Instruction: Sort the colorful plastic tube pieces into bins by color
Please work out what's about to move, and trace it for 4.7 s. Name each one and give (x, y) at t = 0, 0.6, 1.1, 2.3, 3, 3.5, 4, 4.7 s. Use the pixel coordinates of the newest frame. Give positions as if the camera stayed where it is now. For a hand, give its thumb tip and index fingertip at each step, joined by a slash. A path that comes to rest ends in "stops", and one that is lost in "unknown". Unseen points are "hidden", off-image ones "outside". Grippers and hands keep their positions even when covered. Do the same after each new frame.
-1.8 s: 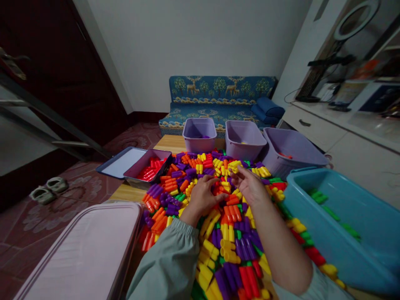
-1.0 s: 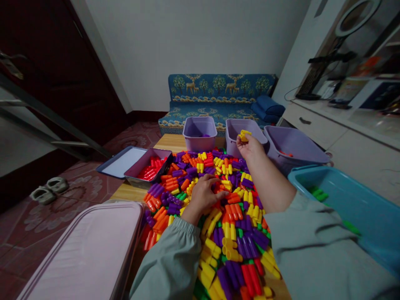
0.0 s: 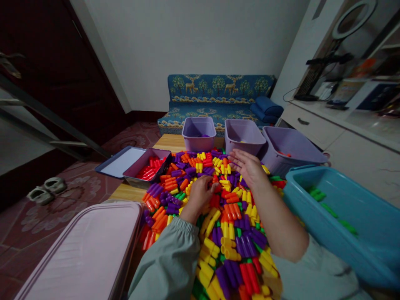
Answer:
orange tube pieces: (231, 197) (231, 196) (220, 182) (219, 178) (221, 179) (222, 178) (225, 179) (283, 144)
right hand: (235, 152)/(234, 150) (236, 198)/(236, 193) (223, 183)/(222, 179) (218, 182)/(217, 177) (219, 179)/(219, 173) (220, 178)/(222, 174) (228, 171)/(228, 173) (291, 143)/(287, 143)

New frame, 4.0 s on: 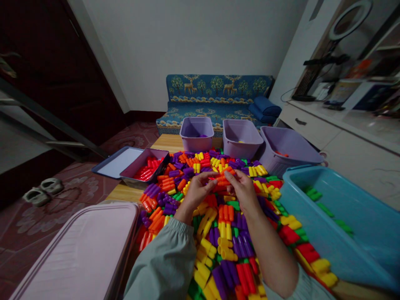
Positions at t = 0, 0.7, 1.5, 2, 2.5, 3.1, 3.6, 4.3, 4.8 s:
orange tube pieces: (223, 179) (280, 144) hidden hidden hidden hidden hidden hidden hidden
left hand: (219, 181)/(218, 174) (212, 186)/(215, 179) (212, 187)/(220, 172) (214, 186)/(221, 184) (213, 187)/(217, 178) (185, 180)/(179, 173) (205, 187)/(202, 177) (202, 181)/(204, 172) (209, 189)/(210, 177)
right hand: (225, 171)/(225, 173) (288, 144)/(284, 143) (255, 154)/(253, 154) (230, 190)/(226, 181) (224, 186)/(221, 180) (223, 189)/(220, 181) (220, 192)/(218, 180) (250, 186)/(248, 179) (242, 189)/(236, 182)

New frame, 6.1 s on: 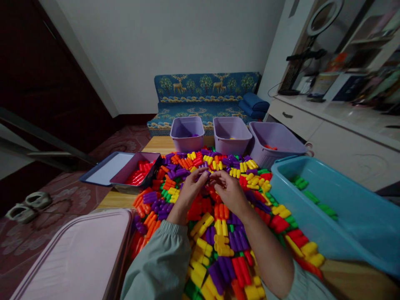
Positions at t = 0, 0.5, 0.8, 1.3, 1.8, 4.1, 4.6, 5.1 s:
purple tube pieces: (205, 178) (199, 184) (201, 188) (203, 188) (200, 181) (183, 127) hidden hidden
left hand: (209, 173)/(210, 170) (198, 188)/(202, 179) (200, 193)/(201, 183) (204, 192)/(200, 188) (204, 173)/(205, 177) (182, 116)/(181, 116) unknown
right hand: (215, 183)/(211, 178) (210, 196)/(202, 182) (211, 196)/(202, 182) (211, 195)/(201, 184) (212, 183)/(211, 172) (217, 178)/(215, 172) (198, 143)/(195, 131) (198, 150)/(195, 142)

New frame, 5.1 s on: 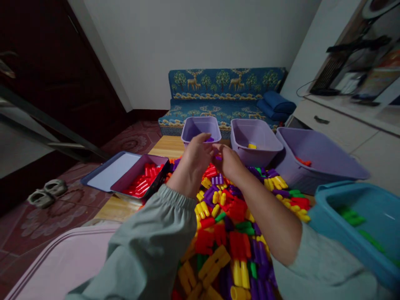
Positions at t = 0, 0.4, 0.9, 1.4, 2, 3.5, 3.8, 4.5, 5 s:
yellow tube pieces: hidden (253, 210) (250, 205) (223, 195) (239, 193) (257, 131) hidden hidden hidden
left hand: (211, 140)/(215, 139) (219, 197)/(223, 185) (220, 196)/(220, 185) (218, 193)/(221, 187) (219, 205)/(215, 203) (219, 199)/(221, 194) (219, 200)/(221, 193) (220, 200)/(223, 187) (221, 201)/(224, 187)
right hand: (214, 159)/(210, 148) (253, 202)/(248, 194) (256, 212)/(249, 197) (224, 203)/(223, 185) (235, 199)/(236, 189) (250, 134)/(253, 134) unknown

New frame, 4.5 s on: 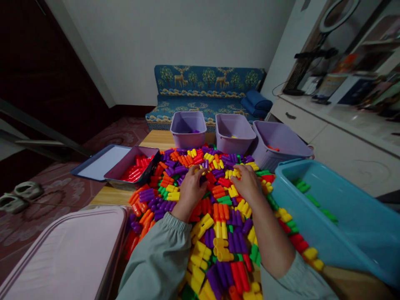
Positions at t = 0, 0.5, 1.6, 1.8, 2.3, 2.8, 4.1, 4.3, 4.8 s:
yellow tube pieces: hidden hidden (221, 182) (221, 182) (219, 183) (217, 183) (219, 172) (222, 178) (214, 175)
left hand: (205, 182)/(208, 170) (207, 182)/(209, 171) (202, 178)/(203, 167) (203, 176)/(203, 175) (211, 182)/(212, 177) (204, 177)/(207, 170) (217, 181)/(214, 171) (220, 185)/(217, 174) (214, 178)/(210, 167)
right hand: (233, 175)/(234, 167) (244, 171)/(245, 163) (223, 175)/(219, 167) (223, 183)/(225, 174) (219, 185)/(217, 178) (213, 186)/(213, 176) (219, 170)/(221, 164) (222, 170)/(225, 168) (217, 170)/(213, 173)

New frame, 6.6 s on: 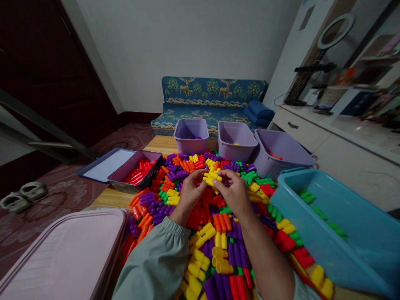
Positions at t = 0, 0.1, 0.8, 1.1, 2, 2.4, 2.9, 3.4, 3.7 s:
left hand: (209, 181)/(209, 172) (208, 179)/(207, 170) (214, 180)/(212, 174) (211, 175)/(210, 175) (208, 176)/(210, 172) (214, 179)/(213, 172) (207, 174)/(211, 172) (206, 173)/(212, 173) (203, 172)/(209, 174)
right hand: (216, 179)/(216, 176) (214, 181)/(216, 179) (213, 181)/(216, 180) (213, 181)/(214, 177) (210, 184)/(211, 179) (212, 185)/(214, 172) (206, 191)/(202, 177) (206, 182)/(206, 177) (204, 185)/(204, 177)

